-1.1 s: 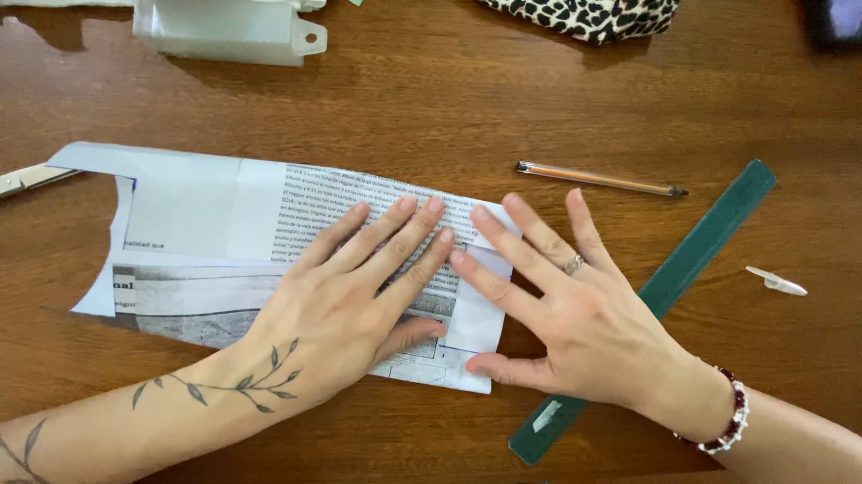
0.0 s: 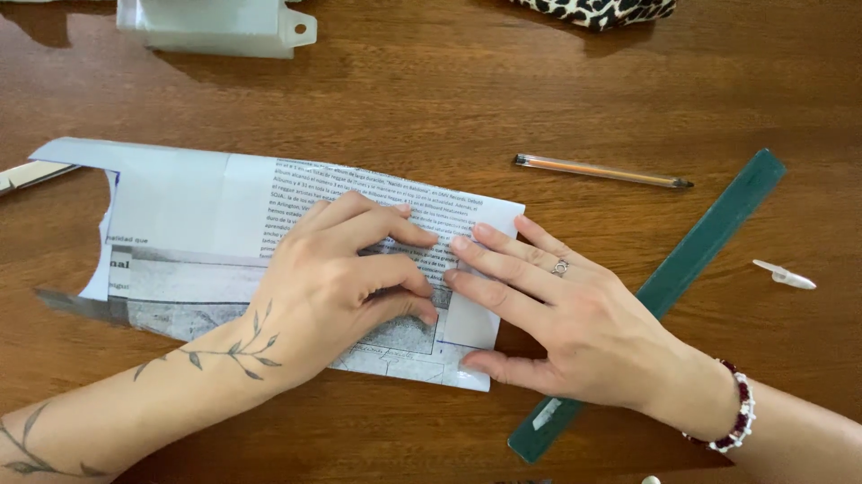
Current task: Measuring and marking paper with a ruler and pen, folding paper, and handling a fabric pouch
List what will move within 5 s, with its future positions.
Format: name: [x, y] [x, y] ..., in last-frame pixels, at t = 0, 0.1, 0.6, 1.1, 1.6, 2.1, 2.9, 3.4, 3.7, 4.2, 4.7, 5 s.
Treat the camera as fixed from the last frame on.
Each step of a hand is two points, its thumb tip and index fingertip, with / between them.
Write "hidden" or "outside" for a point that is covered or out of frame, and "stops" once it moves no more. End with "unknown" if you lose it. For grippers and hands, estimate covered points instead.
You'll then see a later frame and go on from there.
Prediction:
left hand: [441, 302]/[424, 302] [441, 304]/[423, 304] [435, 304]/[425, 311] [437, 301]/[417, 301] [365, 317]/[381, 241] [340, 300]/[342, 234] [331, 303]/[333, 246] [406, 443]/[444, 259] [419, 406]/[476, 266] [426, 361]/[474, 257] [430, 357]/[461, 239] [430, 355]/[461, 240]
right hand: [461, 365]/[453, 276] [460, 364]/[452, 276] [465, 361]/[448, 297] [465, 361]/[446, 302] [460, 357]/[447, 303] [460, 352]/[439, 301] [465, 354]/[437, 304] [461, 349]/[444, 307] [464, 355]/[448, 305] [491, 324]/[498, 226] [478, 357]/[499, 228] [478, 358]/[498, 230]

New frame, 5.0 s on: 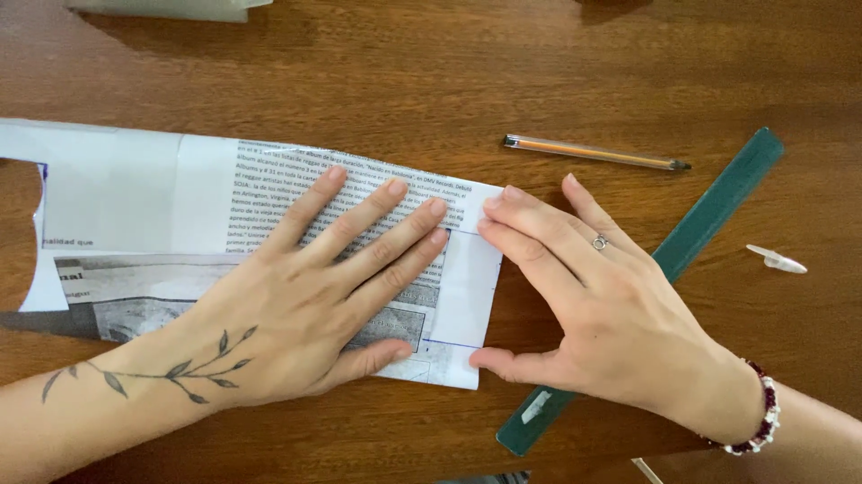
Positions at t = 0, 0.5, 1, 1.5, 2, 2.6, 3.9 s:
orange ballpoint pen: [595, 153] [595, 153] [595, 153] [594, 157] [745, 209] [579, 272] [639, 320]
left hand: [415, 358]/[447, 234] [411, 350]/[446, 236] [410, 345]/[448, 236] [413, 348]/[451, 237] [416, 347]/[455, 239] [411, 353]/[450, 240] [365, 399]/[349, 359]
right hand: [465, 357]/[487, 221] [466, 353]/[472, 273] [572, 204]/[586, 158] [621, 155]/[630, 139] [658, 207]/[684, 191] [480, 281]/[501, 279] [623, 337]/[601, 315]

